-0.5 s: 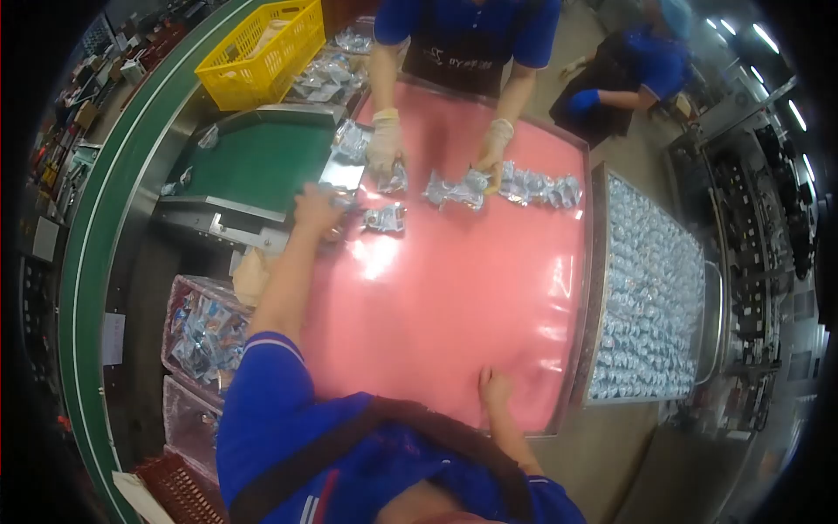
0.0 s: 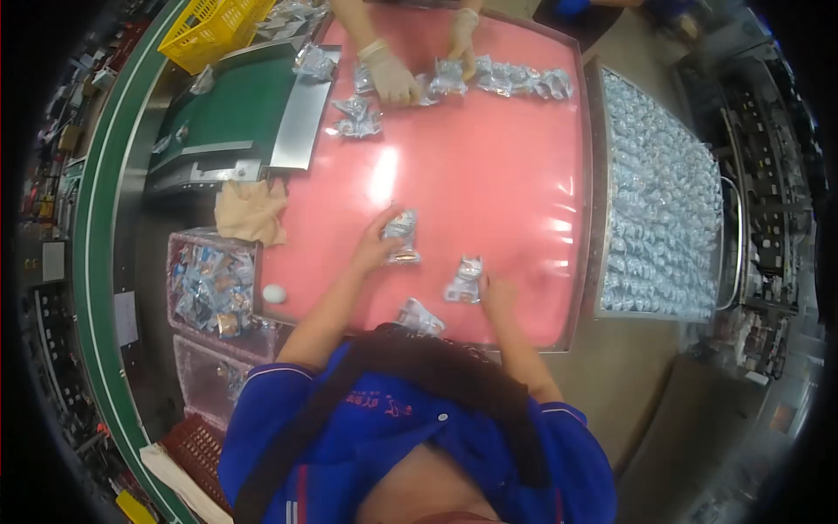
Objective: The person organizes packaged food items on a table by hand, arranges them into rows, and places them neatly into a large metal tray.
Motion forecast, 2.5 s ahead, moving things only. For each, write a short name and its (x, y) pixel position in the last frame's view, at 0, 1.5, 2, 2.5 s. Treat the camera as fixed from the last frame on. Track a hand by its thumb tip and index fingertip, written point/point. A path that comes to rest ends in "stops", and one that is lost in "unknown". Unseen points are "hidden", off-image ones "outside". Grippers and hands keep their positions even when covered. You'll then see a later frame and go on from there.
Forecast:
silver food packet: (402, 236) (463, 266) (471, 262) (428, 263)
silver food packet: (465, 279) (495, 244) (501, 238) (487, 249)
left hand: (401, 242)/(399, 204) (274, 286)/(253, 272) (465, 290)/(476, 268) (424, 276)/(430, 264)
right hand: (481, 273)/(486, 279) (479, 276)/(475, 263) (501, 263)/(498, 250) (490, 260)/(502, 258)

